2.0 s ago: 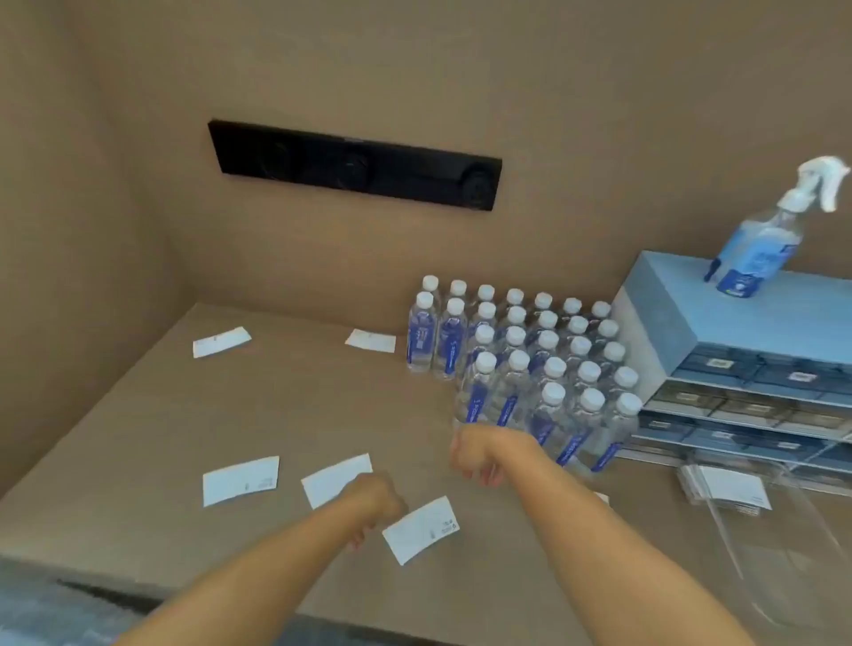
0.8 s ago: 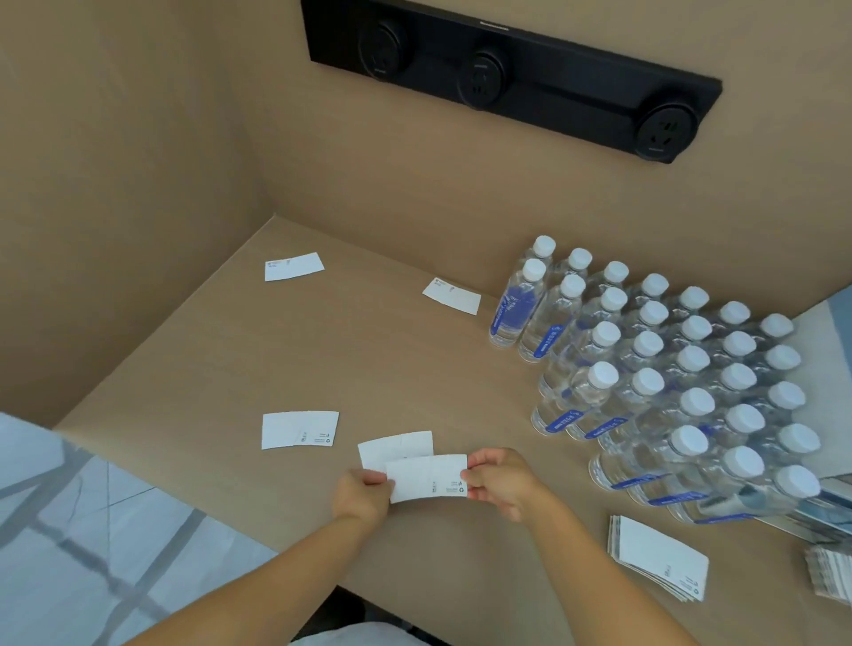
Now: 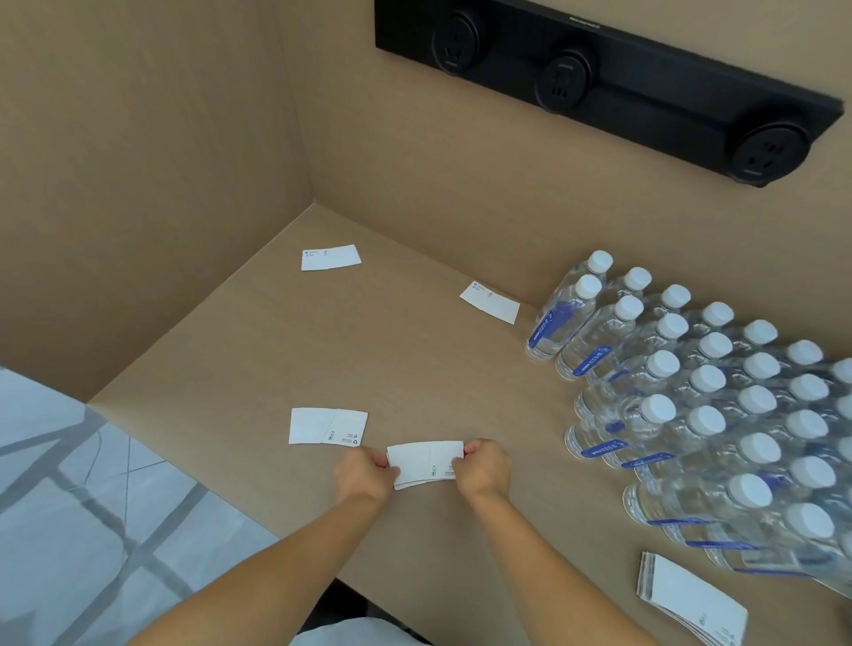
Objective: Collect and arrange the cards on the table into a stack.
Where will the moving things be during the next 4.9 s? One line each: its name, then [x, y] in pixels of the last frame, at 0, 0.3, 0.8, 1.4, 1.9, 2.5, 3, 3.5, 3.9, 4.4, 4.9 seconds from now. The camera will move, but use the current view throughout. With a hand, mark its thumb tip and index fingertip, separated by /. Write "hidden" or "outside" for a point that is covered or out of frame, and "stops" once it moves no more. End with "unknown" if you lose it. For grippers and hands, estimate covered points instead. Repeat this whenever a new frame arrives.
white curved card: [328, 426] [328, 426] [328, 426] [328, 426] [344, 426] [328, 426] [398, 422] [433, 468] [431, 469] [428, 471] [436, 473]
left hand: [394, 470]/[392, 471] [395, 476]/[396, 466] [397, 476]/[397, 471] [405, 484]/[403, 457] [334, 438]/[330, 404] [301, 433]/[300, 409] [371, 438]/[366, 408] [410, 482]/[402, 448] [402, 482]/[400, 459] [399, 481]/[400, 452] [396, 495]/[394, 459]
right hand: [465, 465]/[456, 461] [472, 467]/[452, 456] [476, 477]/[453, 459] [468, 485]/[463, 465] [400, 446]/[414, 417] [363, 437]/[360, 418] [428, 443]/[430, 414] [467, 478]/[462, 460] [459, 484]/[457, 460] [462, 489]/[459, 459] [469, 515]/[475, 454]

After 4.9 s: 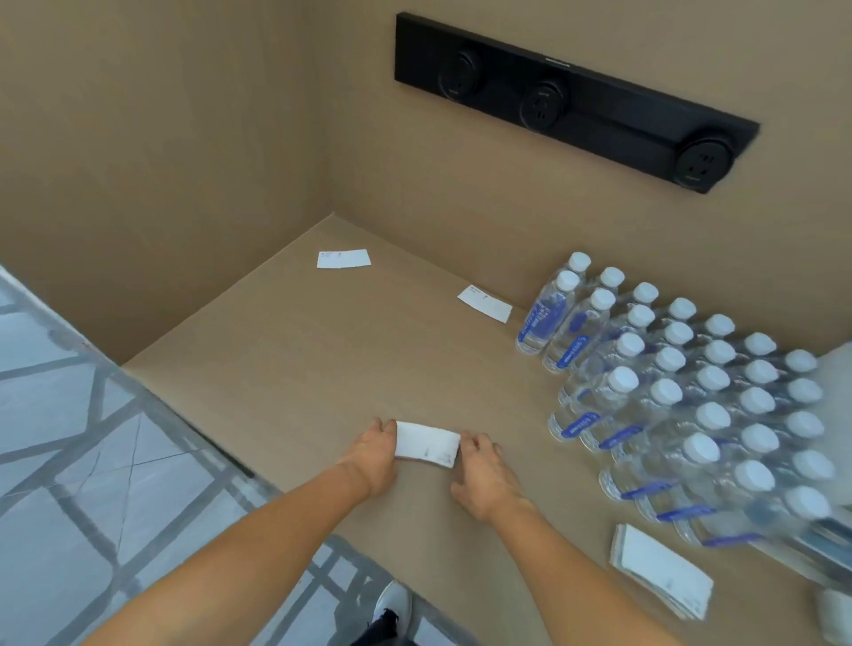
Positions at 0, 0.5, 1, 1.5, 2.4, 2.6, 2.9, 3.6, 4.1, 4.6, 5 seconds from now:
left hand: [390, 457]/[390, 427] outside/[448, 613] outside outside outside outside outside outside outside outside outside
right hand: [455, 479]/[464, 426] outside outside outside outside outside outside outside outside outside outside

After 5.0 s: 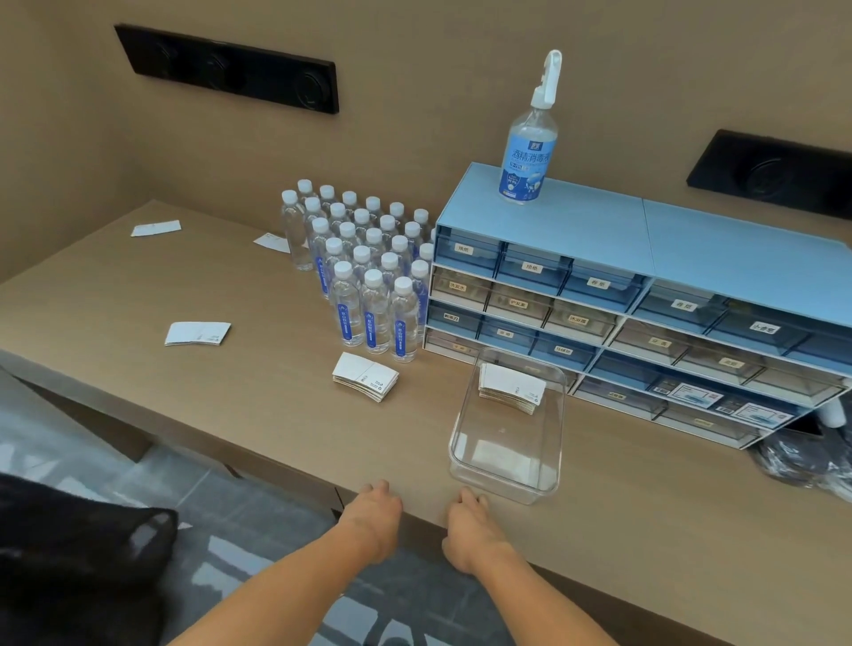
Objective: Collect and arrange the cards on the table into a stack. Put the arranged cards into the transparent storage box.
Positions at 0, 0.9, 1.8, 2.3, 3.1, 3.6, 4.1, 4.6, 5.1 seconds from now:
white curved card: [156, 228] [156, 228] [156, 228] [156, 228] [149, 229] [155, 235] [166, 286] [194, 294] [199, 329]
left hand: [383, 525]/[386, 506] [339, 499]/[338, 473] [120, 356]/[130, 353] [111, 269]/[118, 269] [136, 232]/[140, 226] [144, 244]/[151, 237] [164, 280]/[179, 283] [175, 308]/[187, 293] [183, 336]/[193, 325]
right hand: [455, 530]/[456, 517] [393, 503]/[405, 484] [182, 346]/[194, 347] [148, 262]/[158, 266] [162, 235]/[169, 228] [155, 246]/[181, 240] [193, 271]/[195, 269] [212, 302]/[217, 291] [210, 337]/[221, 327]

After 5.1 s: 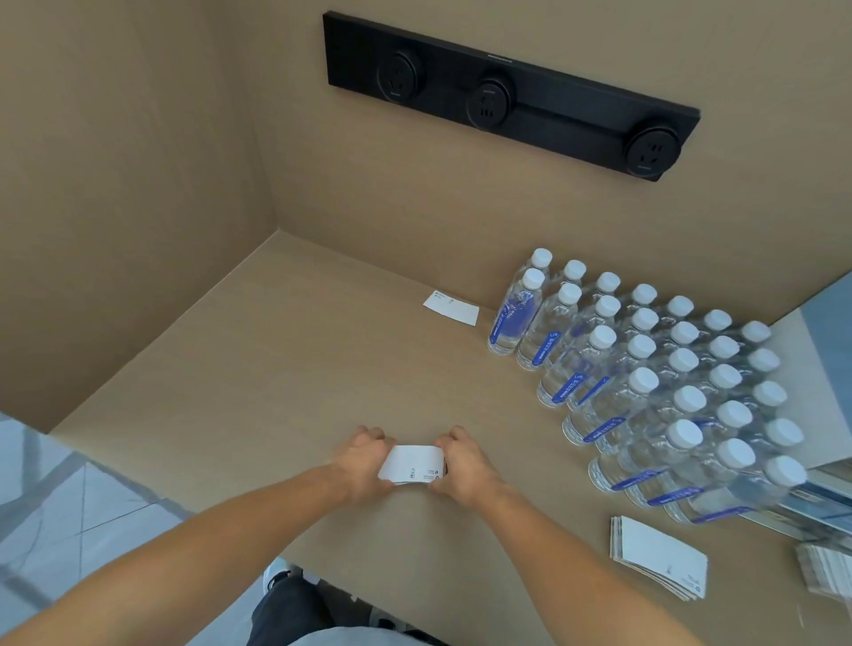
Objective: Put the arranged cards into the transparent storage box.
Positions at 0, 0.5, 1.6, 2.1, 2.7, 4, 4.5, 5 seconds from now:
white curved card: [451, 308] [451, 308] [446, 305] [421, 330] [420, 369] [403, 476] stops
left hand: [397, 477]/[395, 451] [387, 477]/[389, 454] [432, 302]/[437, 295] [411, 301]/[414, 306] [413, 371]/[415, 349] [381, 479]/[389, 455] [383, 493]/[373, 454] [387, 423]/[383, 441]
right hand: [434, 479]/[438, 458] [436, 479]/[433, 455] [456, 315]/[458, 298] [443, 315]/[444, 316] [440, 366]/[434, 350] [428, 487]/[425, 463] [419, 506]/[440, 446] [449, 463]/[444, 468]

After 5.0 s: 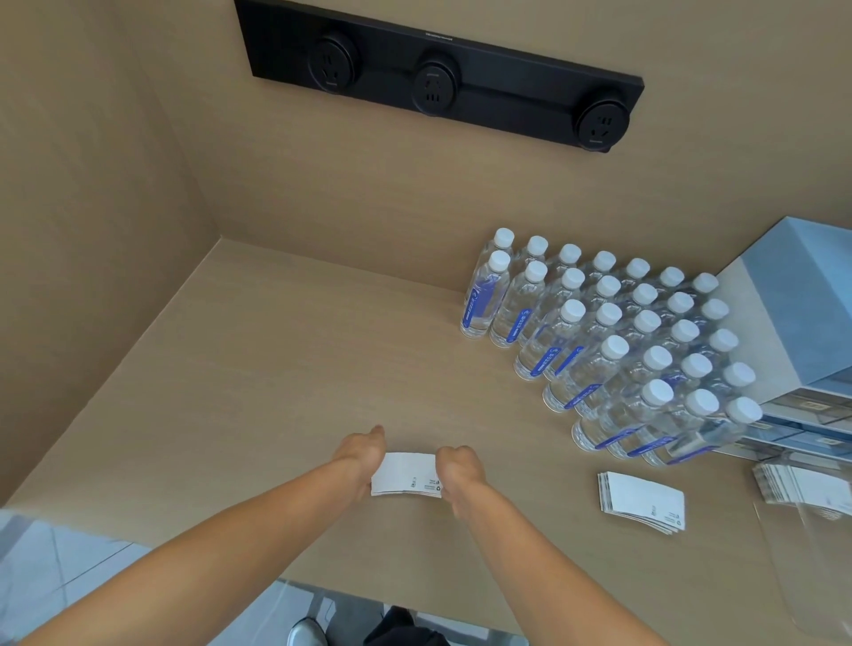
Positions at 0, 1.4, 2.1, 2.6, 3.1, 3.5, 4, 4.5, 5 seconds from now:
white curved card: [406, 474] [428, 481] [622, 510] [666, 498] [653, 499] [649, 500] [639, 500] [638, 501] [653, 502]
left hand: [376, 427]/[376, 445] [397, 492]/[403, 459] [589, 518]/[591, 475] [643, 508]/[636, 467] [626, 503]/[624, 470] [622, 505]/[620, 472] [616, 501]/[616, 470] [616, 505]/[617, 475] [628, 507]/[627, 475]
right hand: [444, 455]/[440, 462] [458, 506]/[462, 474] [650, 545]/[654, 510] [695, 528]/[686, 484] [680, 528]/[672, 494] [672, 533]/[664, 486] [670, 529]/[661, 495] [669, 529]/[662, 495] [679, 537]/[676, 500]

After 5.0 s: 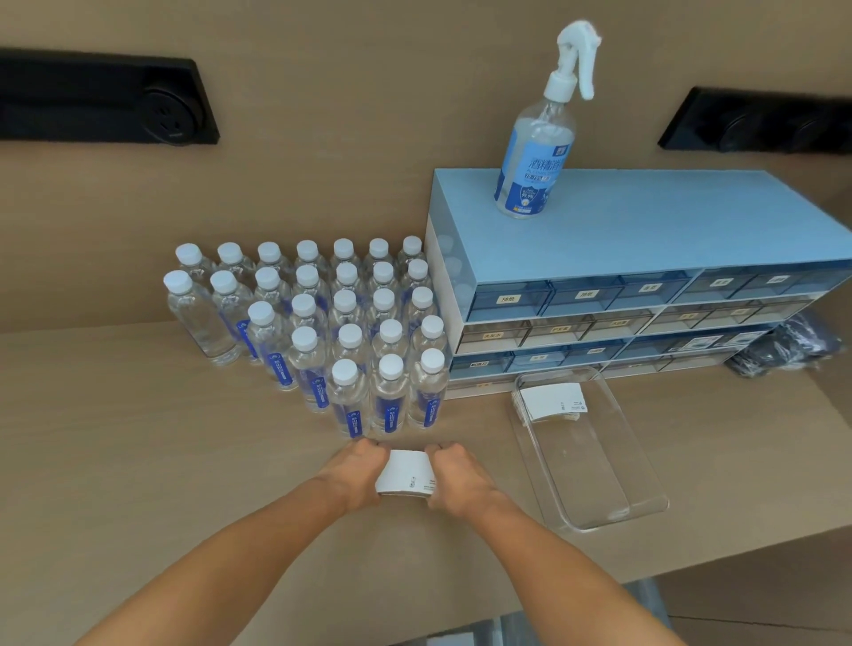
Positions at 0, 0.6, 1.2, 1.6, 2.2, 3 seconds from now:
white curved card: [406, 472] [475, 465] [570, 430] [595, 432] [575, 440] [567, 445]
left hand: [379, 487]/[382, 454] [440, 469]/[448, 445] [541, 440]/[544, 410] [576, 450]/[566, 422] [557, 462]/[546, 431] [537, 458]/[536, 433]
right hand: [431, 496]/[429, 460] [498, 496]/[505, 459] [599, 462]/[600, 426] [628, 453]/[614, 424] [608, 455]/[587, 426] [600, 449]/[580, 426]

